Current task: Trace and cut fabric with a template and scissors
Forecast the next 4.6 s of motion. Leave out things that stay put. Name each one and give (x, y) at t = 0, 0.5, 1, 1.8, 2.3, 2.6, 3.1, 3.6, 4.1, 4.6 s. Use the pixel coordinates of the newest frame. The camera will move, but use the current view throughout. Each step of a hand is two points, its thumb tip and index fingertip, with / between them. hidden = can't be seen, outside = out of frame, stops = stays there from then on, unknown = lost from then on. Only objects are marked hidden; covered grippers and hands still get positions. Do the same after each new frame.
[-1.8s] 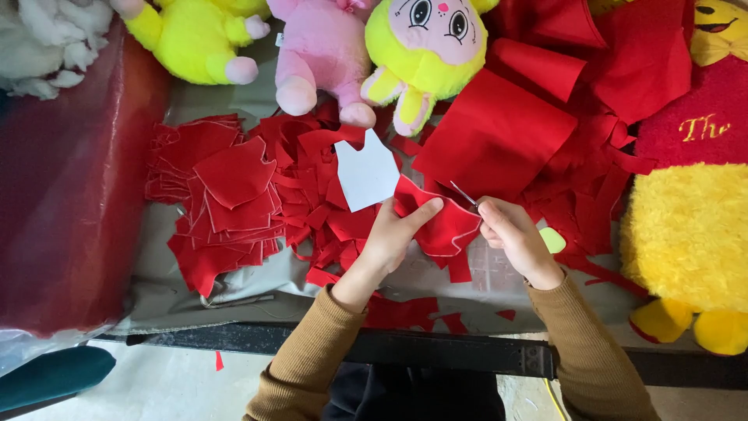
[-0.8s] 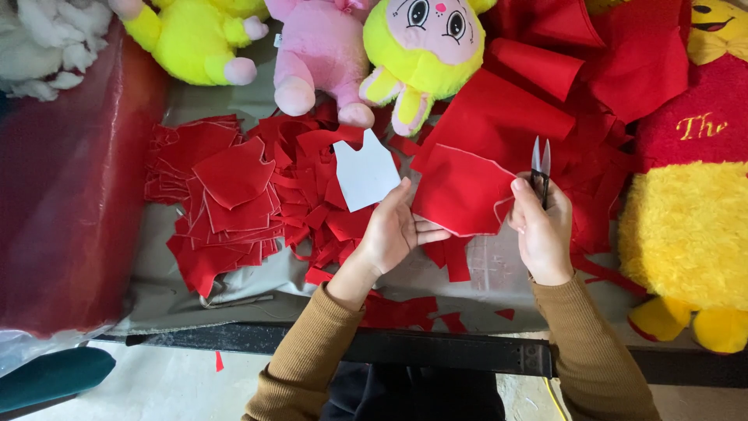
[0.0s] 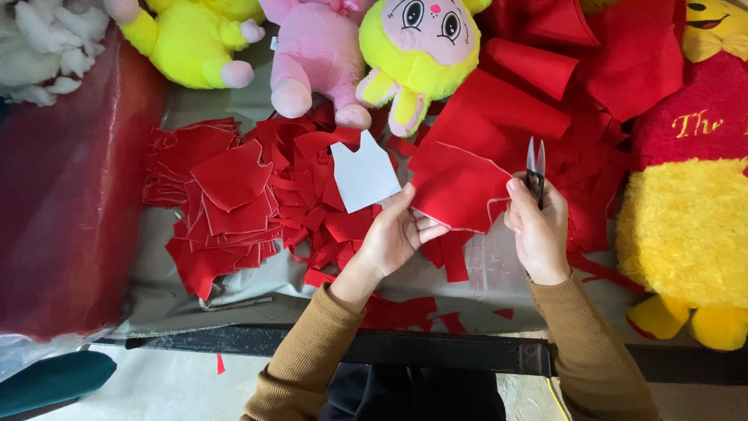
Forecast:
red vest-shaped fabric piece: (458, 188) (458, 193) (455, 200) (440, 181) (448, 189) (451, 192) (434, 177) (461, 190) (421, 173) (434, 183)
black-handled thread snips: (535, 175) (533, 177) (528, 180) (451, 228) (453, 225) (454, 226) (474, 222) (515, 192) (504, 196) (449, 227)
left hand: (406, 184)/(440, 188) (408, 186)/(431, 190) (421, 194)/(446, 194) (414, 190)/(441, 195) (422, 197)/(451, 199) (421, 204)/(446, 209) (410, 192)/(434, 188) (432, 195)/(453, 193) (409, 178)/(417, 185) (423, 191)/(425, 208)
right hand: (512, 182)/(509, 182) (510, 183)/(506, 184) (506, 184)/(503, 185) (463, 228)/(461, 255) (463, 226)/(464, 252) (462, 227)/(467, 256) (454, 237)/(461, 241) (484, 202)/(507, 220) (508, 198)/(487, 219) (461, 229)/(461, 257)

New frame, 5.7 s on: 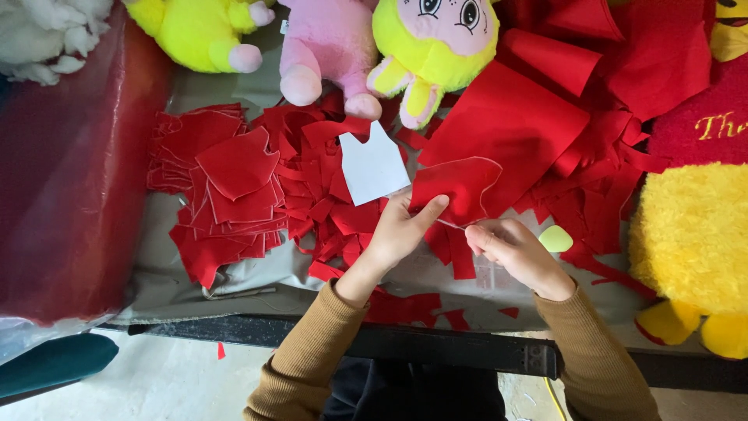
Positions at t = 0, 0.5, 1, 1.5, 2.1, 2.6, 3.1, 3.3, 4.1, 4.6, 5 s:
red vest-shaped fabric piece: (456, 191) (456, 190) (456, 189) (457, 189) (458, 190) (459, 192) (444, 174) (431, 166) (455, 189) (465, 187) (438, 180)
black-handled thread snips: (460, 228) (460, 227) (458, 228) (459, 227) (460, 229) (459, 229) (459, 235) (457, 227) (511, 187) (520, 188) (494, 200)
left hand: (449, 193)/(454, 200) (448, 195)/(446, 211) (448, 193)/(449, 206) (450, 191)/(450, 205) (450, 192)/(452, 203) (451, 191)/(454, 202) (432, 184)/(438, 192) (412, 173)/(425, 176) (434, 189)/(440, 196) (418, 182)/(451, 191) (457, 195)/(451, 181)
right hand: (466, 227)/(475, 256) (467, 226)/(472, 256) (465, 228)/(472, 256) (466, 227)/(478, 255) (467, 227)/(483, 256) (467, 229)/(485, 258) (465, 233)/(478, 258) (469, 227)/(472, 253) (488, 200)/(504, 214) (492, 202)/(509, 217) (503, 198)/(481, 217)

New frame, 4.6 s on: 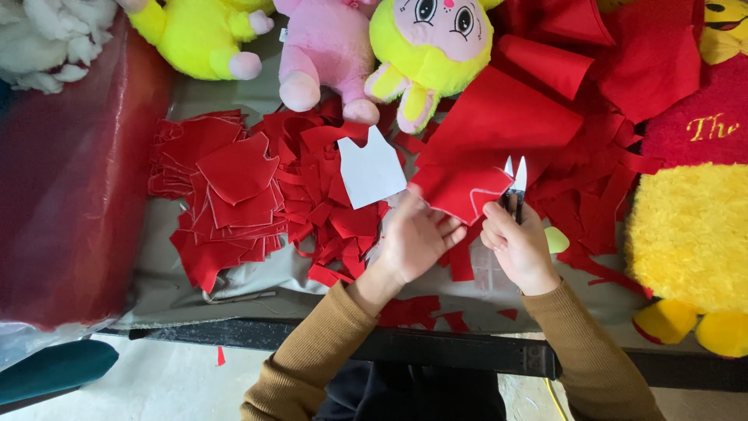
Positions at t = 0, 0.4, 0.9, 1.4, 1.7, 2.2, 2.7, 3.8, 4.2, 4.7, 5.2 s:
red vest-shaped fabric piece: (460, 192) (434, 185) (417, 176) (432, 188) (431, 188) (432, 189) (436, 192) (436, 196) stops
black-handled thread snips: (514, 192) (489, 204) (454, 209) (461, 205) (461, 205) (462, 207) stops
left hand: (414, 187)/(446, 195) (452, 200)/(446, 186) (436, 197)/(428, 185) (452, 206)/(444, 189) (452, 207)/(443, 190) (451, 207)/(447, 193) (459, 214)/(450, 197) (461, 219)/(454, 198) (468, 229)/(459, 206) (463, 231)/(455, 210) (470, 230)/(462, 211)
right hand: (487, 206)/(504, 221) (498, 202)/(476, 221) (466, 214)/(455, 236) (471, 210)/(461, 235) (470, 211)/(462, 234) (471, 214)/(469, 236) (472, 213)/(468, 236) (474, 216)/(467, 233) (476, 214)/(475, 238) (476, 215)/(463, 224) (477, 215)/(471, 224)

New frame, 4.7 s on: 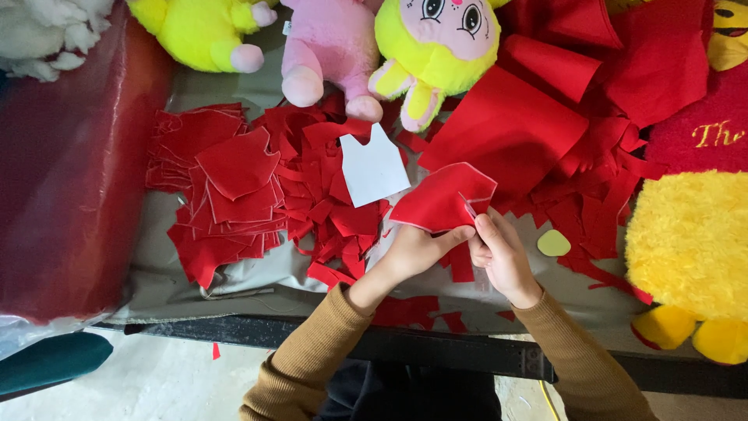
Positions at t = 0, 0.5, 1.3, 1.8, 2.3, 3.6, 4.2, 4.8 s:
red vest-shaped fabric piece: (444, 199) (445, 200) (448, 200) (448, 201) (469, 194) (443, 225) stops
black-handled thread snips: (472, 212) (473, 211) (475, 213) (475, 213) (486, 205) (461, 228) stops
left hand: (469, 234)/(461, 212) (477, 233)/(468, 213) (477, 233)/(470, 210) (478, 234)/(470, 210) (454, 251)/(434, 265) (450, 227)/(442, 218) stops
right hand: (481, 217)/(468, 226) (483, 217)/(477, 226) (485, 218)/(480, 228) (482, 219)/(476, 224) (494, 209)/(483, 206) (466, 230)/(469, 243) stops

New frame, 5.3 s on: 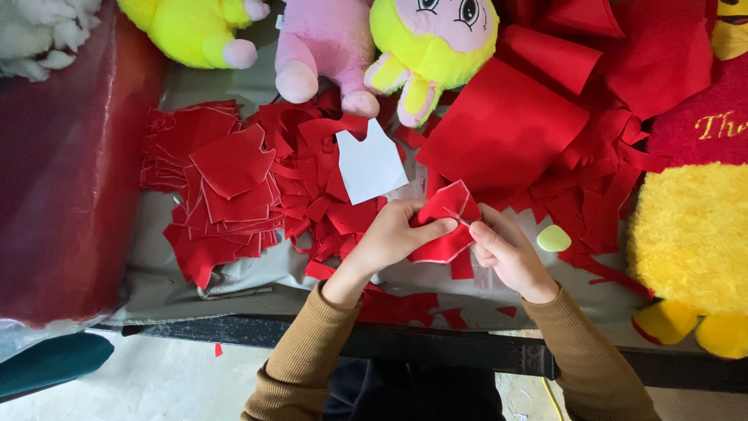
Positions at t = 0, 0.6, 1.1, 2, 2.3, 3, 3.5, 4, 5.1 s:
red vest-shaped fabric piece: (445, 223) (446, 225) (449, 224) (454, 226) (451, 222) (445, 247) (466, 233) (460, 236) (464, 240)
black-handled thread snips: (464, 222) (465, 224) (466, 223) (469, 217) (467, 215) (474, 215) (467, 206) stops
left hand: (455, 228)/(451, 221) (455, 229)/(453, 221) (455, 228)/(456, 219) (462, 229)/(460, 219) (457, 210)/(449, 206) (452, 218)/(463, 208) (462, 211)/(460, 204) (461, 214)/(452, 213) (468, 212)/(457, 217)
right hand: (472, 222)/(469, 233) (470, 224)/(463, 230) (474, 225)/(463, 226) (478, 224)/(464, 226) (478, 219)/(463, 222) (484, 215)/(472, 234) stops

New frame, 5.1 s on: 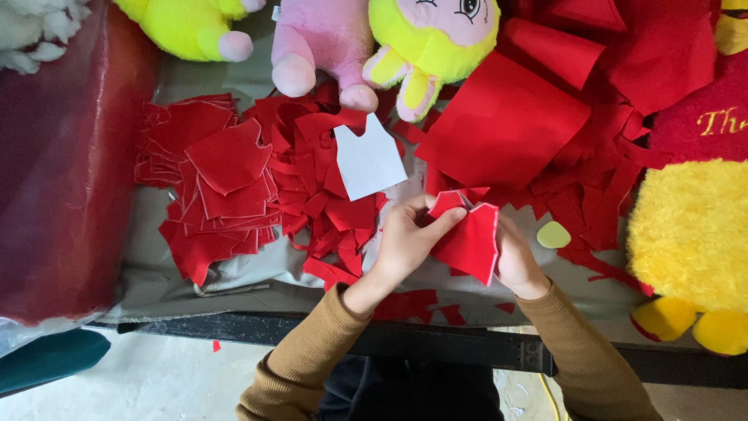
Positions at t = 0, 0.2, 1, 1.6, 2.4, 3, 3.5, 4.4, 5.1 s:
red vest-shaped fabric piece: (465, 237) (465, 238) (466, 237) (467, 236) (465, 234) (467, 237) (464, 224) (452, 204) (450, 207)
black-handled thread snips: (466, 201) (467, 201) (467, 202) (467, 201) (466, 204) (466, 202) (502, 191) (512, 193) (512, 196)
left hand: (470, 209)/(458, 213) (470, 209)/(459, 213) (466, 205)/(459, 208) (466, 205)/(460, 207) (461, 198)/(459, 200) (464, 200)/(463, 204) (455, 192)/(452, 197) (440, 188)/(445, 175) (430, 181)/(442, 175)
right hand: (490, 215)/(470, 215) (489, 217)/(468, 216) (491, 213)/(468, 212) (489, 214)/(469, 214) (480, 218)/(465, 216) (480, 218)/(464, 224) (508, 191)/(491, 202) (485, 198)/(489, 199) (477, 196)/(480, 186)

